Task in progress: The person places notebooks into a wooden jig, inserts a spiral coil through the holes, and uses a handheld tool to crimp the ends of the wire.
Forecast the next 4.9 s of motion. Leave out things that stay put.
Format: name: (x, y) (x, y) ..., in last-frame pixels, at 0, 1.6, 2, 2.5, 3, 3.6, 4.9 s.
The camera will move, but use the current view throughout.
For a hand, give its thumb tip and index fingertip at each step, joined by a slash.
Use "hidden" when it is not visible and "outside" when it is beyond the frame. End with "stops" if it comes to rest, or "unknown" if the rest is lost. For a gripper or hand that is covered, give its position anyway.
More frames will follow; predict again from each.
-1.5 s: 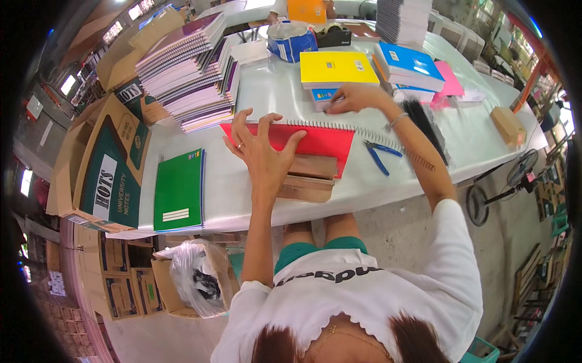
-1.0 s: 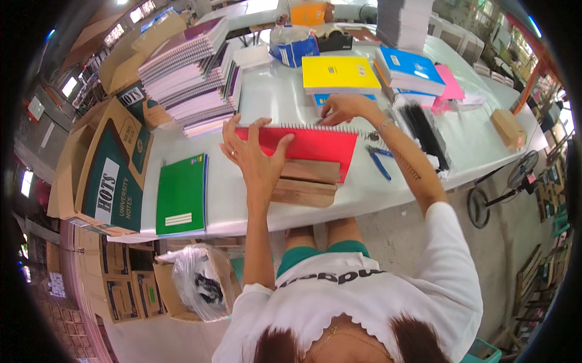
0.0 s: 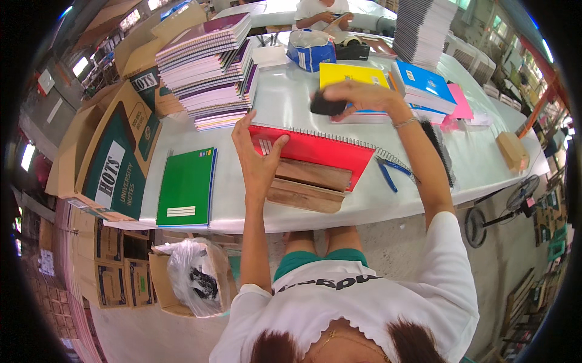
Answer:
red notebook: (311, 152) (300, 155) (309, 154) (310, 154) (305, 153) (317, 151) (296, 153)
black rubber pad: (327, 103) (281, 102) (285, 120) (288, 99) (344, 116) (376, 133) (376, 133)
blue-handled pliers: (389, 170) (389, 170) (389, 170) (389, 170) (389, 170) (394, 167) (382, 159)
wooden jig: (307, 185) (307, 185) (307, 185) (307, 185) (302, 188) (322, 189) (330, 190)
black spiral coil: (332, 138) (315, 139) (322, 141) (321, 137) (312, 133) (324, 137) (309, 141)
left hand: (286, 138)/(255, 113) (256, 136)/(247, 119) (256, 134)/(248, 116) (257, 135)/(248, 117) (261, 142)/(252, 130) (272, 158)/(265, 148) (271, 167)/(270, 155)
right hand: (325, 111)/(317, 105) (282, 97)/(280, 105) (279, 114)/(289, 117) (277, 117)/(283, 111) (341, 128)/(339, 117) (385, 175)/(396, 161) (384, 166)/(387, 152)

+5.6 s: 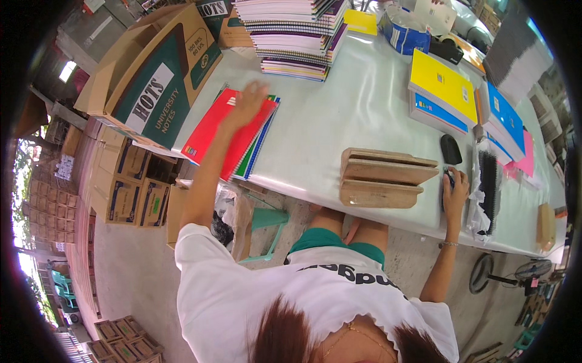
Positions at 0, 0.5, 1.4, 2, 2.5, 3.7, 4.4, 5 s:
red notebook: (227, 132) (240, 130) stops
yellow notebook: (443, 85) (443, 85) (449, 89) (449, 89) (449, 89) (453, 86) (441, 58) (462, 128)
blue-handled pliers: (449, 177) (451, 189) stops
wooden jig: (384, 178) (384, 178) (385, 172) (403, 176) stops
black spiral coil: (301, 135) (271, 135) stops
left hand: (267, 92)/(270, 84) (287, 99)/(271, 87) (363, 166)/(362, 143) (354, 145)/(354, 119) (320, 141)/(327, 135) (324, 138)/(331, 135) (405, 74)/(400, 58) (430, 116)/(428, 106)
right hand: (447, 178)/(452, 169) (468, 113)/(473, 106) (446, 107)/(443, 98) (442, 106)/(444, 94) (447, 105)/(444, 97) (448, 96)/(443, 86) (502, 98)/(506, 79) (455, 167)/(466, 155)

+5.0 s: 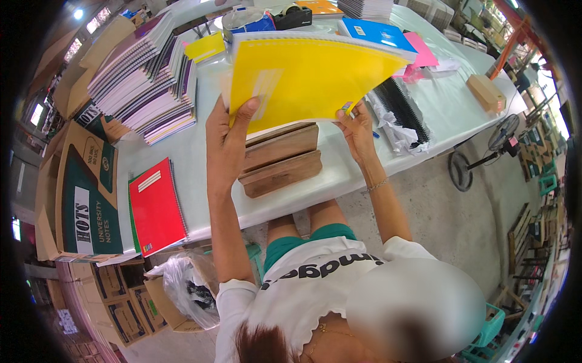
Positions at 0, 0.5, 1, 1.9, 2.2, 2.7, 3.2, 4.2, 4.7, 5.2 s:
yellow notebook: (309, 77) (291, 87) (255, 130) (247, 141) (240, 142) (239, 142) (237, 144) (230, 150) (234, 147) (234, 146)
cream white notebook: (281, 90) (281, 90) (281, 90) (281, 90) (281, 90) (281, 90) (281, 90) (269, 69) (291, 64) (291, 64)
black rubber pad: (335, 99) (335, 99) (335, 99) (335, 99) (335, 99) (335, 99) (335, 99) (335, 99) (333, 103) (315, 89)
black spiral coil: hidden hidden hidden hidden hidden (343, 100) (339, 110) (343, 130) (345, 151) (349, 134)
left hand: (252, 98)/(253, 88) (242, 105)/(233, 88) (221, 150)/(189, 134) (172, 155)/(164, 142) (299, 138)/(268, 109) (307, 121)/(285, 112) (307, 122)/(288, 115) (310, 137)/(305, 125) (310, 148)/(301, 136) (309, 138)/(297, 125)
right hand: (339, 111)/(344, 94) (336, 115)/(339, 95) (325, 154)/(314, 137) (384, 83)/(386, 82) (366, 68)/(364, 66) (329, 105)/(322, 98) (328, 118)/(322, 109) (311, 64)/(314, 66) (344, 118)/(324, 103) (326, 85)/(301, 86)

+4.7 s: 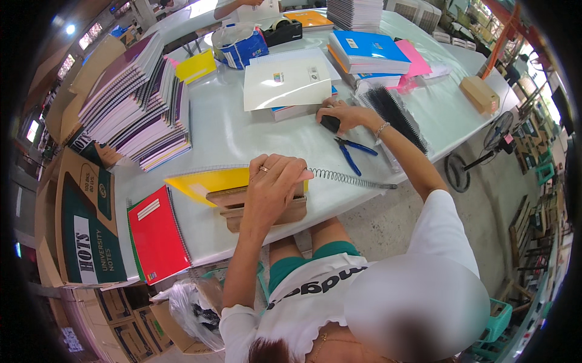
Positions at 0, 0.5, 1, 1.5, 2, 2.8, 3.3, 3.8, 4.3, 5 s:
yellow notebook: (235, 181) (234, 179) (239, 180) (238, 178) (241, 177) (243, 178) (249, 178) (248, 178) (249, 177) (253, 172)
black rubber pad: (331, 123) (312, 124) (300, 168) (300, 156) (298, 155) (276, 175) (270, 166) (266, 151) (267, 154) (245, 147)
black spiral coil: (347, 179) (351, 161) (342, 155) (330, 148) (330, 145) (321, 151) (323, 150) (312, 144) (308, 142) (300, 146)
left hand: (312, 177)/(303, 165) (311, 167)/(298, 154) (298, 166)/(270, 160) (294, 161)/(265, 151) (281, 163)/(255, 155) (270, 166)/(242, 157) (265, 167)/(239, 159) (258, 163)/(231, 157) (253, 164)/(228, 160) (232, 166)/(205, 160)
right hand: (342, 136)/(321, 121) (326, 111)/(299, 110) (321, 113)/(302, 130) (297, 139)/(293, 141) (300, 143)/(290, 140) (294, 147)/(279, 142) (286, 142)/(281, 141) (280, 121)/(277, 127) (275, 135)/(272, 133) (269, 109)/(248, 122)

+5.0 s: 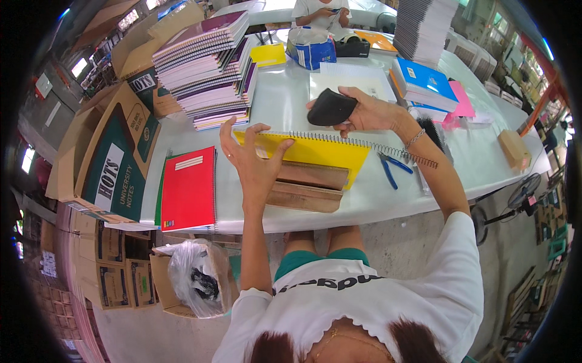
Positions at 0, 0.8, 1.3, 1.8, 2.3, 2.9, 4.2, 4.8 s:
black rubber pad: (331, 108) (311, 129) (291, 130) (283, 100) (276, 108) (327, 119) (347, 135) (347, 135)
blue-handled pliers: (390, 166) (390, 166) (390, 166) (390, 166) (390, 166) (390, 166) (273, 180) (380, 169)
wooden jig: (305, 186) (305, 186) (305, 186) (305, 186) (305, 186) (303, 185) (325, 184) (322, 187)
black spiral coil: (350, 142) (334, 142) (330, 148) (332, 142) (316, 138) (313, 132) (313, 135) (292, 134)
left hand: (288, 143)/(266, 129) (276, 146)/(256, 131) (263, 143)/(241, 123) (248, 136)/(239, 120) (247, 137)/(237, 120) (247, 146)/(242, 140) (261, 166)/(263, 153) (256, 163)/(254, 155)
right hand: (333, 103)/(311, 110) (295, 129)/(311, 128) (283, 121)/(276, 130) (273, 70)/(265, 110) (253, 108)/(272, 106) (316, 122)/(322, 110) (277, 194)/(283, 166) (377, 177)/(381, 161)

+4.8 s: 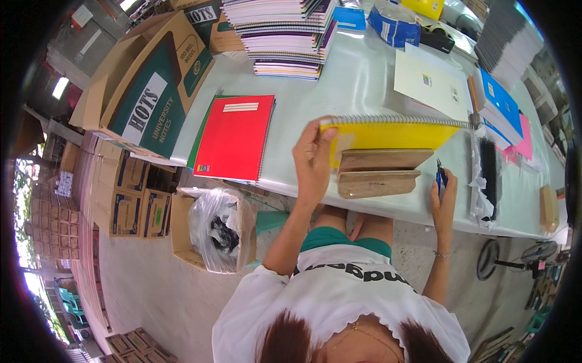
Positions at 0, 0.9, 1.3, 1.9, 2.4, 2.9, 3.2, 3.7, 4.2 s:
yellow notebook: (388, 137) (234, 139) (224, 137) (225, 132) stops
cream white notebook: (431, 85) (431, 85) (430, 82) (435, 67) (434, 76) (452, 53) (437, 68) (454, 118) (438, 105)
black spiral coil: (398, 120) (205, 138) (196, 137) (198, 131) stops
left hand: (331, 131)/(330, 120) (261, 159)/(241, 139) (262, 155)/(239, 135) (258, 154)/(239, 133) (269, 143)/(257, 126) (379, 105)/(376, 95) (403, 94)/(385, 80) (428, 128)/(421, 117) (417, 121)/(408, 106)
right hand: (435, 183)/(444, 169) (456, 128)/(460, 115) (436, 110)/(436, 95) (451, 81)/(448, 66) (439, 94)/(436, 84) (483, 86)/(479, 72) (501, 131)/(513, 116) (445, 152)/(448, 144) (441, 147)/(445, 133)

